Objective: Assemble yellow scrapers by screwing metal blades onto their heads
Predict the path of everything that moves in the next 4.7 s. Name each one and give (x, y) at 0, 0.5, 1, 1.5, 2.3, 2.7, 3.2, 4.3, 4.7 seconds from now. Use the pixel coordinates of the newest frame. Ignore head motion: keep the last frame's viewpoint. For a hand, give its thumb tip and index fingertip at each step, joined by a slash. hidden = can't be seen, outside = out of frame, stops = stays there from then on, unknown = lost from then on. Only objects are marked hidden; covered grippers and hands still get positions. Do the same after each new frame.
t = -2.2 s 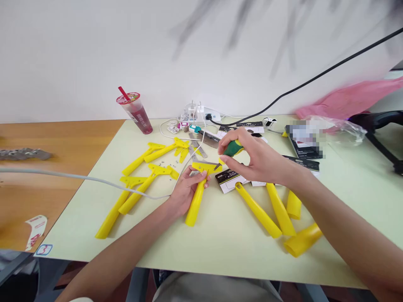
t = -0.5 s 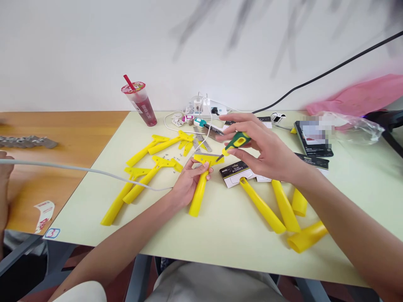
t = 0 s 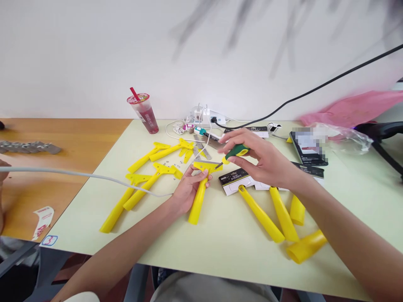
green and yellow screwdriver: (232, 154) (231, 154) (231, 157) (232, 157) (237, 160) (240, 162) (257, 127) (224, 143) (233, 133)
yellow scraper with blade: (201, 192) (200, 193) (200, 193) (200, 192) (201, 193) (201, 192) (209, 152) (191, 136) (190, 116)
black and white packaging card: (214, 143) (214, 143) (214, 143) (214, 143) (214, 143) (214, 143) hidden (214, 140) (217, 135)
left hand: (211, 172)/(200, 169) (210, 172)/(200, 169) (210, 172)/(199, 169) (209, 171)/(199, 169) (212, 170)/(204, 168) (212, 169)/(203, 164) (231, 126)/(213, 128) (192, 85)/(194, 86) (199, 70)/(192, 94)
right hand: (230, 159)/(222, 153) (230, 159)/(223, 155) (229, 161)/(224, 159) (229, 163)/(224, 158) (229, 168)/(227, 157) (230, 168)/(226, 159) (249, 133)/(236, 128) (227, 145)/(223, 138) (228, 133)/(227, 135)

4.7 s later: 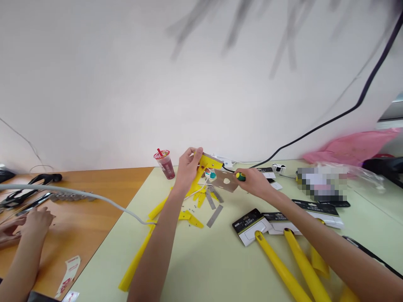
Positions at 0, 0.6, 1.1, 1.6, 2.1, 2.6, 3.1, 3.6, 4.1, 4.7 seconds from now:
green and yellow screwdriver: (241, 177) (242, 189) (250, 183) (256, 185) (257, 184) (255, 180) (259, 181) (263, 186) (259, 181) (271, 178)
yellow scraper with blade: (201, 172) (206, 178) (214, 173) (210, 173) (224, 175) (216, 180) (225, 194) (230, 199) (226, 193) (230, 196)
black and white packaging card: (225, 180) (221, 199) (221, 200) (225, 185) (227, 186) (222, 187) (232, 176) (229, 175) (225, 170) (231, 164)
left hand: (205, 146)/(202, 156) (201, 140)/(194, 150) (198, 143)/(192, 156) (183, 140)/(189, 141) (214, 157)/(205, 160) (211, 168)/(209, 163) (228, 181)/(227, 180) (227, 185)/(220, 181) (228, 178)/(219, 177) (234, 179)/(224, 157)
right hand: (236, 177)/(235, 178) (230, 193)/(236, 198) (228, 185)/(239, 187) (236, 179)/(249, 183) (236, 175)/(249, 182) (233, 175)/(239, 181) (237, 173)/(241, 180) (243, 170)/(248, 175) (232, 186)/(239, 180) (246, 172)/(255, 171)

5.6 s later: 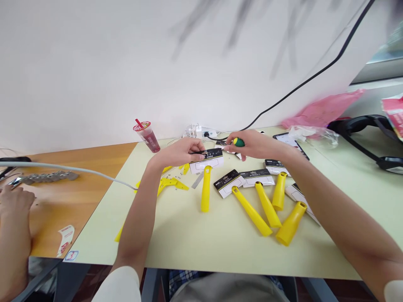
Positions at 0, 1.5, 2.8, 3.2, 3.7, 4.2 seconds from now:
green and yellow screwdriver: (239, 143) (263, 212) (224, 197) (226, 196) (234, 191) (238, 185)
yellow scraper with blade: (207, 183) (253, 206) (254, 219) stops
black and white packaging card: (207, 159) (245, 177) (242, 173) stops
yellow scraper handle: (164, 185) (164, 185) (166, 193) (182, 222) (222, 216) (236, 196)
yellow scraper in card sleeve: (246, 206) (272, 216) (273, 226) stops
left hand: (207, 161)/(204, 156) (234, 177)/(233, 171) (171, 189)/(178, 176) (181, 185)/(178, 174) (210, 188)/(207, 182) (225, 171)/(221, 163)
right hand: (223, 150)/(229, 150) (250, 209)/(250, 204) (236, 192)/(222, 195) (236, 194)/(222, 194) (224, 193)/(222, 188) (226, 186)/(220, 164)

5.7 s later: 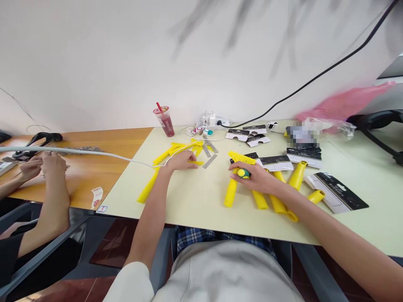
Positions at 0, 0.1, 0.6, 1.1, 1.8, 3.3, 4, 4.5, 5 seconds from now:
green and yellow screwdriver: (243, 174) (243, 173) (242, 171) (240, 166) (244, 161) (246, 160) (249, 159) (249, 159) (252, 157)
yellow scraper handle: (234, 180) (233, 181) (233, 180) (240, 181) (249, 182) (243, 183) (241, 180) stops
yellow clamp plate: (196, 164) (197, 161) (209, 144) (222, 152) (238, 155) (230, 162) (229, 159) stops
left hand: (198, 166)/(195, 162) (199, 165)/(196, 160) (210, 141)/(213, 140) (223, 156)/(223, 150) (231, 160)/(231, 153) (228, 158)/(225, 158) (230, 162)/(229, 154) (231, 163)/(230, 155) (229, 162)/(225, 153)
right hand: (230, 174)/(230, 172) (230, 174)/(229, 172) (230, 174)/(226, 171) (229, 172)/(232, 170) (232, 163)/(240, 161) (230, 167)/(240, 156) (233, 161)/(237, 159) (234, 162)/(235, 160) (239, 154)/(241, 154)

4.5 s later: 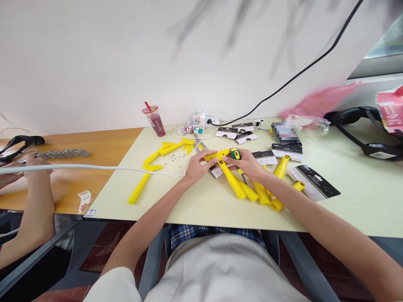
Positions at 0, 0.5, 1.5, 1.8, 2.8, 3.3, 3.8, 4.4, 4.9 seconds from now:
green and yellow screwdriver: (236, 155) (239, 153) (241, 157) (228, 155) (237, 149) (236, 149) (234, 152) (231, 155) (229, 157)
yellow scraper handle: (230, 176) (228, 174) (217, 160) (231, 172) (240, 163) (239, 164) (238, 168) (236, 171) (236, 173)
yellow clamp plate: (216, 155) (215, 155) (203, 142) (217, 151) (221, 145) (220, 148) (218, 151) (217, 153) (215, 155)
metal blade strip: hidden hidden hidden hidden (203, 158) (207, 149) (209, 149) (211, 152) (212, 153)
left hand: (220, 160)/(219, 153) (218, 159)/(214, 151) (199, 146)/(198, 142) (212, 157)/(211, 152) (202, 161)/(198, 161) (206, 153)/(203, 152) (207, 152)/(205, 151) (210, 153)/(207, 153) (211, 153)/(210, 154)
right hand: (222, 159)/(224, 157) (226, 151)/(228, 151) (229, 162)/(232, 156) (210, 157)/(223, 167) (222, 145)/(223, 152) (220, 149)/(221, 155) (218, 152)/(223, 160) (217, 156)/(223, 164) (216, 159)/(221, 166)

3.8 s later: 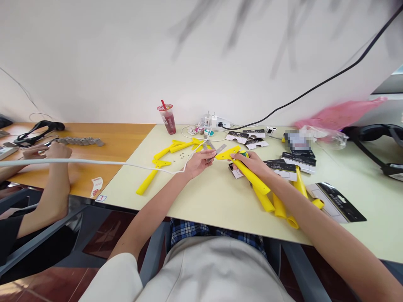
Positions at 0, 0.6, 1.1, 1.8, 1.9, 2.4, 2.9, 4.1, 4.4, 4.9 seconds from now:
green and yellow screwdriver: (245, 156) (242, 158) (239, 160) (239, 160) (239, 160) (238, 161) (239, 160) (244, 159) (243, 159) (252, 153)
yellow clamp plate: (228, 154) (227, 155) (225, 157) (226, 157) (226, 157) (226, 158) (225, 157) (232, 153) (232, 153) (239, 145)
metal blade strip: (219, 150) (221, 154) (222, 155) (224, 154) (224, 154) (225, 154) (225, 153) (231, 148) (230, 148) (239, 141)
left hand: (217, 153)/(215, 152) (220, 154)/(217, 154) (221, 154)/(219, 155) (223, 155)/(222, 155) (223, 155)/(222, 155) (223, 154)/(224, 157) (224, 155)/(224, 156) (222, 151)/(223, 151) (223, 152)/(222, 150) (198, 142)/(197, 140)
right hand: (228, 154)/(232, 162) (227, 158)/(232, 166) (225, 161)/(230, 169) (225, 162)/(229, 170) (225, 162)/(230, 171) (224, 163)/(230, 172) (224, 162)/(231, 172) (230, 158)/(233, 167) (229, 158)/(232, 167) (237, 147)/(239, 159)

